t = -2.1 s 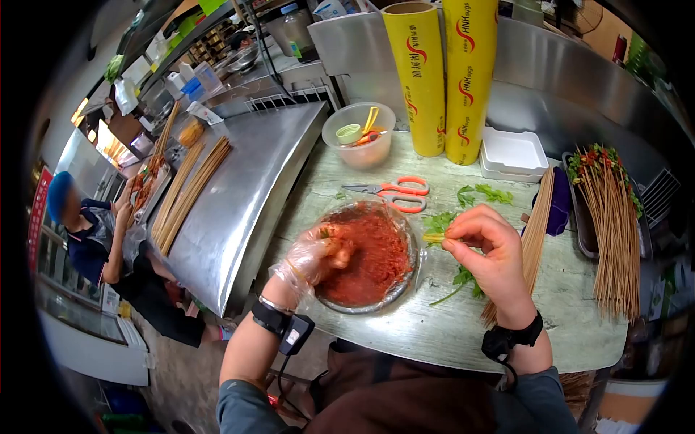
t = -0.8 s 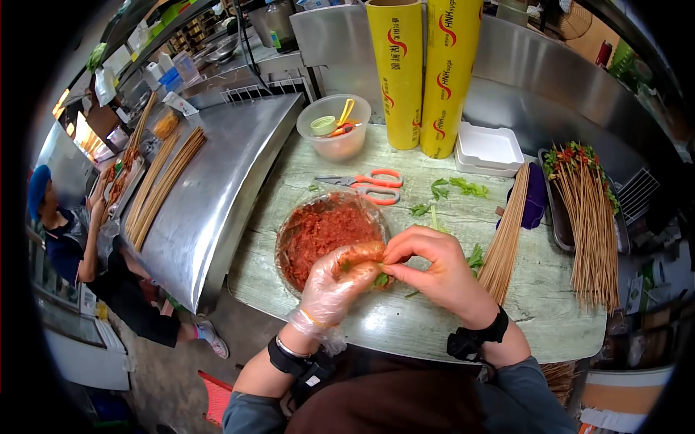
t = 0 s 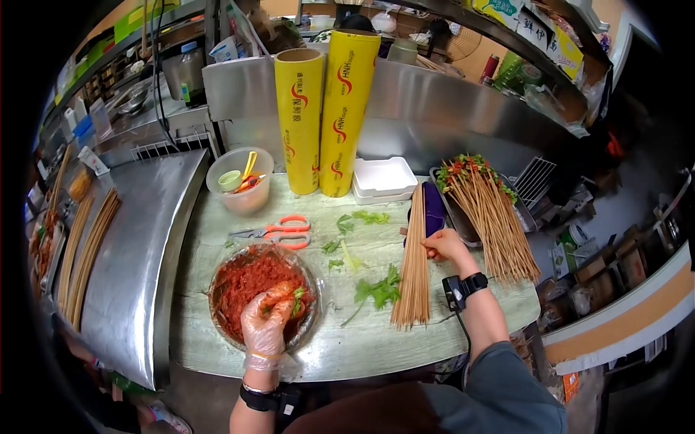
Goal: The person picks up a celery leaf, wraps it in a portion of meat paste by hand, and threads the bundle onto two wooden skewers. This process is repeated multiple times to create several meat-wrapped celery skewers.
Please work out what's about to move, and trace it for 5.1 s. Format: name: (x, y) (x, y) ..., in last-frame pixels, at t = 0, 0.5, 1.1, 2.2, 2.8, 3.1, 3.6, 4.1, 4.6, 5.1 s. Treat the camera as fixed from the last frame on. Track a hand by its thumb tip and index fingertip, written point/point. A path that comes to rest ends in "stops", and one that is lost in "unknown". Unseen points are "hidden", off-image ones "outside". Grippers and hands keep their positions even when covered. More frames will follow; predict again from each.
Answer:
small folded celery sprig: (296, 298) (298, 298) (261, 281) (299, 289) (296, 287) (295, 287) (268, 281) (264, 279) (262, 275) (269, 277)
pair of wooden skewers: (424, 244) (432, 239) (339, 253) (376, 245) (387, 244) (386, 244) (373, 257) (355, 267) (350, 288) (354, 322)
portion of red meat paste: (285, 301) (286, 300) (257, 295) (288, 298) (287, 297) (287, 298) (266, 294) (264, 292) (262, 288) (269, 289)
left hand: (290, 302)/(285, 290) (287, 301)/(284, 290) (251, 290)/(248, 275) (293, 300)/(290, 286) (291, 298)/(289, 283) (288, 296)/(289, 283) (264, 292)/(262, 278) (259, 293)/(260, 278) (255, 288)/(253, 276) (265, 289)/(263, 277)
right hand: (422, 241)/(427, 248) (432, 239)/(432, 244) (343, 248)/(340, 248) (361, 236)/(349, 255) (355, 244)/(344, 259) (355, 243)/(344, 258) (350, 247)/(337, 263) (342, 256)/(328, 268) (332, 284)/(322, 287) (316, 306)/(309, 306)

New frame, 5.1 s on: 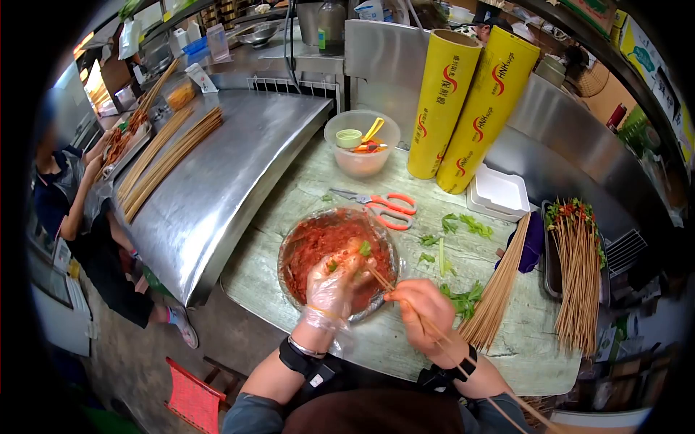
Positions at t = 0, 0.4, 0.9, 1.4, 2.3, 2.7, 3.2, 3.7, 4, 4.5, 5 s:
small folded celery sprig: (365, 250) (380, 257) (593, 201) hidden hidden hidden hidden hidden hidden hidden hidden
pair of wooden skewers: (432, 330) (467, 334) (598, 263) hidden hidden hidden hidden hidden hidden hidden hidden
portion of red meat paste: (359, 261) (372, 265) (590, 201) hidden hidden hidden hidden hidden hidden hidden hidden
pale celery stalk piece: (442, 256) (442, 256) (442, 256) (442, 256) (442, 256) (449, 248) (462, 235) (430, 268) (436, 267) (441, 257) (508, 229)
left hand: (353, 259)/(355, 246) (368, 265)/(368, 256) (357, 266)/(359, 246) (353, 265)/(354, 249) (357, 268)/(363, 255) stops
right hand: (403, 299)/(395, 296) (394, 286)/(389, 277) (603, 285)/(602, 267) (582, 251)/(576, 245) (489, 255)/(493, 246) (443, 258)/(449, 253) (464, 233)/(454, 218) (429, 263)/(419, 258) (437, 260)/(424, 254) (452, 250)/(447, 246) (504, 234)/(505, 228)

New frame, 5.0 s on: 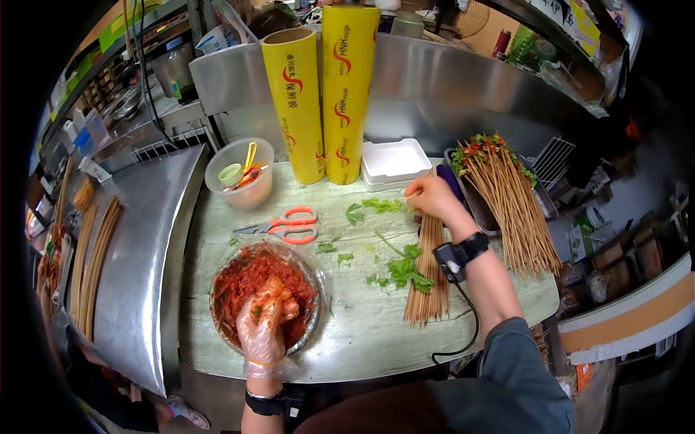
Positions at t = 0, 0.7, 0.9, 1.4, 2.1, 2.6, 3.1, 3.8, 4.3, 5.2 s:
pale celery stalk piece: (413, 195) (379, 235) (366, 251) (321, 300) (312, 297) (309, 295) (315, 302) (330, 273) (341, 270) (342, 264)
light green celery leaf: (383, 205) (323, 260) (314, 278) (311, 281) (314, 288) (308, 291) (315, 300) (319, 275) (326, 272) (328, 268)
left hand: (275, 301)/(274, 287) (304, 308)/(275, 276) (310, 303)/(297, 282) (300, 299)/(294, 287) (308, 302)/(299, 278) (301, 299)/(297, 285) (301, 301)/(296, 286) (240, 302)/(239, 291) (282, 316)/(276, 310) (244, 295)/(236, 292)
right hand: (410, 202)/(410, 196) (351, 253)/(347, 244) (334, 281)/(329, 271) (323, 287)/(311, 271) (323, 290)/(322, 281) (316, 303)/(317, 296) (316, 312)/(307, 300) (331, 278)/(329, 269) (339, 277)/(337, 268) (340, 273)/(338, 262)

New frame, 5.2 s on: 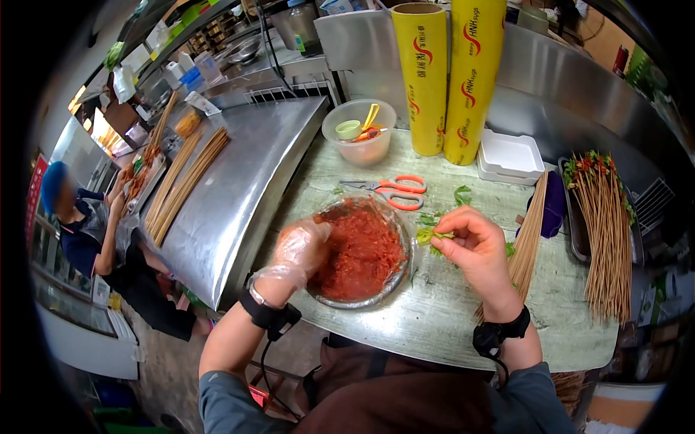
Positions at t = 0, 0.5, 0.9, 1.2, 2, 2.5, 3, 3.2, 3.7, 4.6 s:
pale celery stalk piece: (443, 234) (440, 238) (440, 237) (441, 237) (439, 236) (425, 250) (417, 266) (408, 276) (406, 265) hidden
light green celery leaf: (427, 235) (424, 238) (424, 237) (425, 237) (424, 237) (412, 253) (405, 269) (395, 277) (404, 266) (393, 268)
portion of red meat paste: hidden hidden hidden (370, 246) (346, 250) (342, 238) (351, 238) (355, 246) (386, 263) (379, 266)
left hand: (334, 241)/(327, 236) (369, 255)/(361, 247) (342, 242)/(343, 232) (369, 253)/(372, 244) (346, 239)/(357, 231) (350, 237)/(357, 225) (362, 235)/(366, 225) (372, 243)/(379, 233) (398, 266)/(406, 250) (381, 268)/(390, 255)
right hand: (437, 243)/(438, 232) (434, 245)/(437, 234) (434, 245)/(436, 234) (435, 246)/(438, 234) (433, 244)/(437, 234) (425, 258)/(424, 248) (419, 274)/(415, 262) (414, 280)/(410, 270) (414, 270)/(417, 261) (538, 231)/(539, 239)

